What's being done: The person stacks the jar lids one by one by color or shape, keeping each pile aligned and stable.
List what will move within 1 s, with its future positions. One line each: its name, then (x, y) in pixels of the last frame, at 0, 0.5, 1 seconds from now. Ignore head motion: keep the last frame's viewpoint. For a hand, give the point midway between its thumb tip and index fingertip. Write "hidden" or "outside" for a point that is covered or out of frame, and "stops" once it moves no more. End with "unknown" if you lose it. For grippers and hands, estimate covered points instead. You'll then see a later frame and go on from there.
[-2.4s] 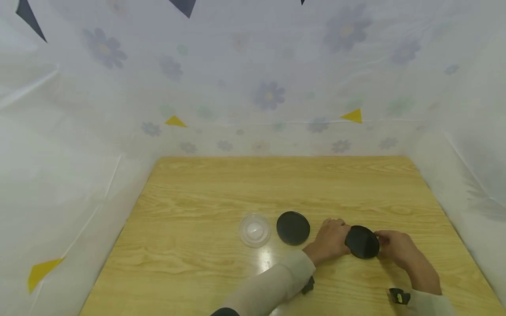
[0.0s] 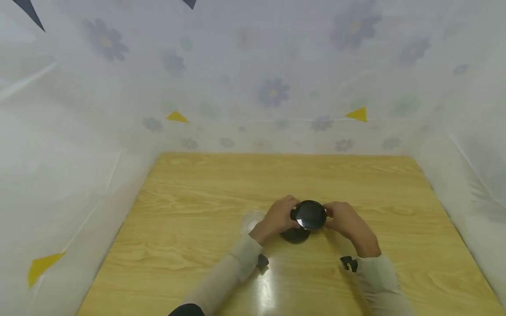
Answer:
round black jar lid: (311, 215) (296, 217) (295, 222)
left hand: (303, 216) (290, 219) (288, 223)
right hand: (323, 219) (310, 223) (311, 228)

